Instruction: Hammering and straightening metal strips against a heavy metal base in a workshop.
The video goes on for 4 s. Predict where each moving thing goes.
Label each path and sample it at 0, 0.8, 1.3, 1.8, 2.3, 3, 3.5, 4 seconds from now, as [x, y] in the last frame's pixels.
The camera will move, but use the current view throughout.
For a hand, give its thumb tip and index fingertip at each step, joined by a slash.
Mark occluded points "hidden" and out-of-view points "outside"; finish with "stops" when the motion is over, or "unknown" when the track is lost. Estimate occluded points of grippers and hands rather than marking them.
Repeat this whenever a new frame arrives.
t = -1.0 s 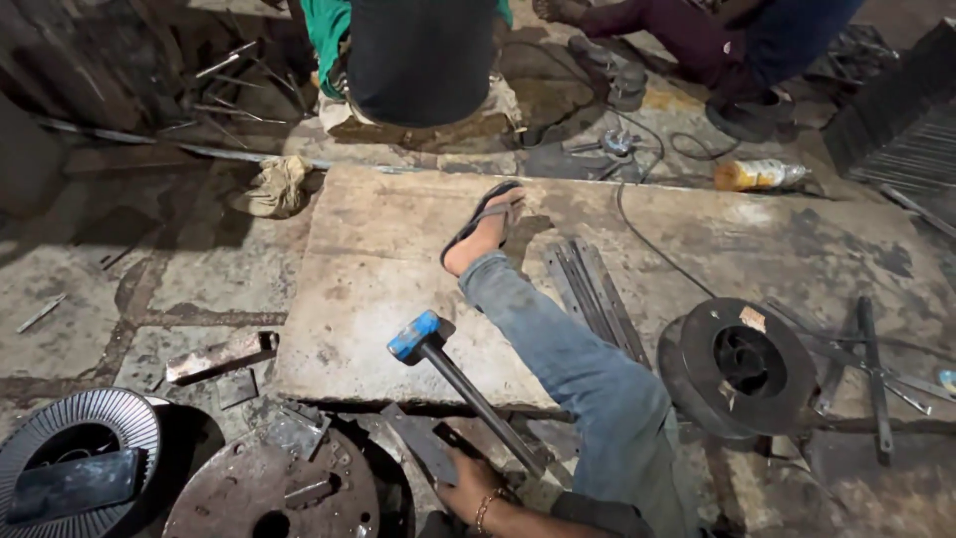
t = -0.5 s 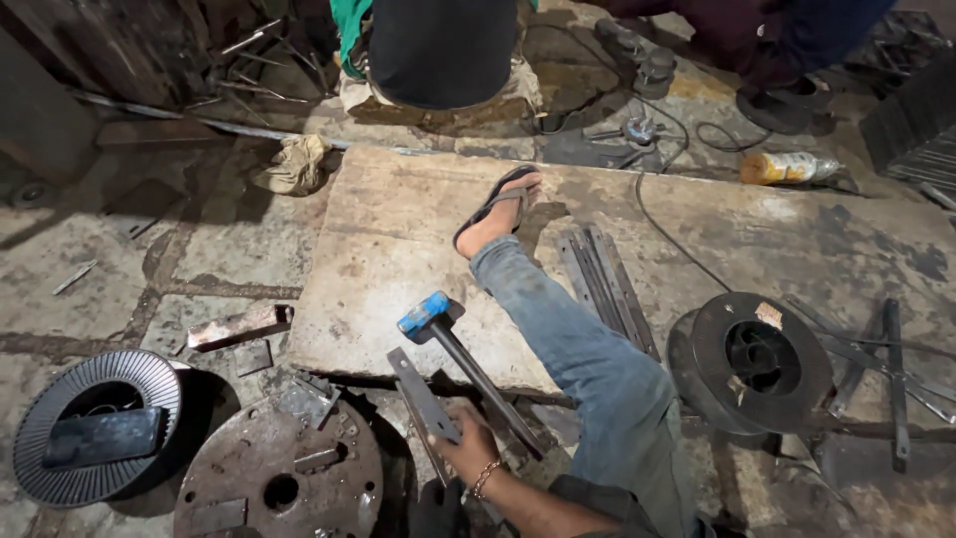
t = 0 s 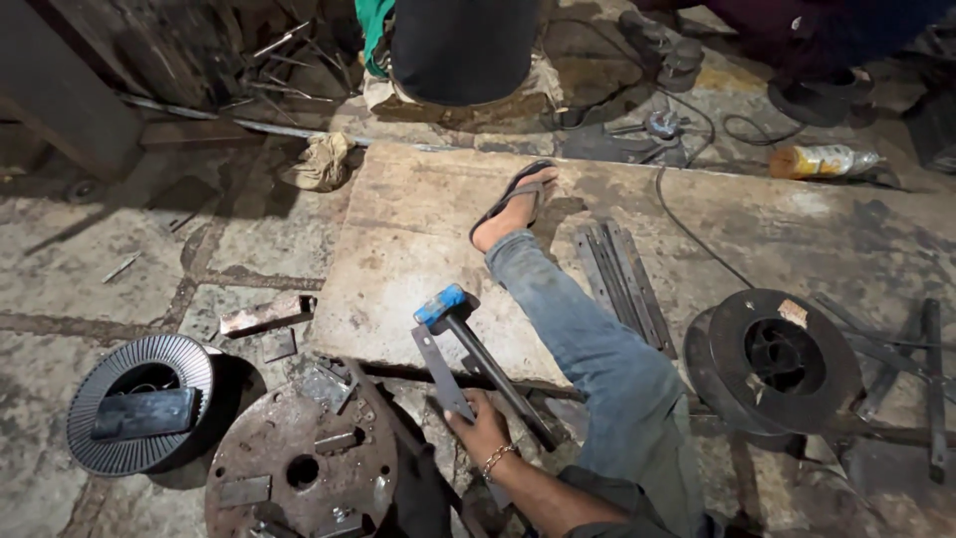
flat grey metal strip with holes: [453, 399] [469, 392] [463, 391] [460, 390] [459, 389] [453, 382] [454, 381] [465, 372]
long rusty L-shaped metal strip: [420, 454] [430, 399] [433, 381] [438, 382] [435, 380] [430, 374] [432, 371] [420, 373]
left hand: [412, 490]/[417, 483] [420, 385]/[428, 382] [428, 380]/[436, 375] [433, 384]/[441, 382] [429, 387]/[435, 378] [426, 386]/[430, 373] [428, 386]/[431, 373] [418, 387]/[427, 380]
right hand: [447, 417]/[460, 399] [462, 388]/[467, 375] [457, 389]/[459, 374] [456, 390]/[459, 373] [454, 391]/[456, 377] [451, 388]/[451, 381] [451, 386]/[449, 379] [461, 382]/[459, 367]

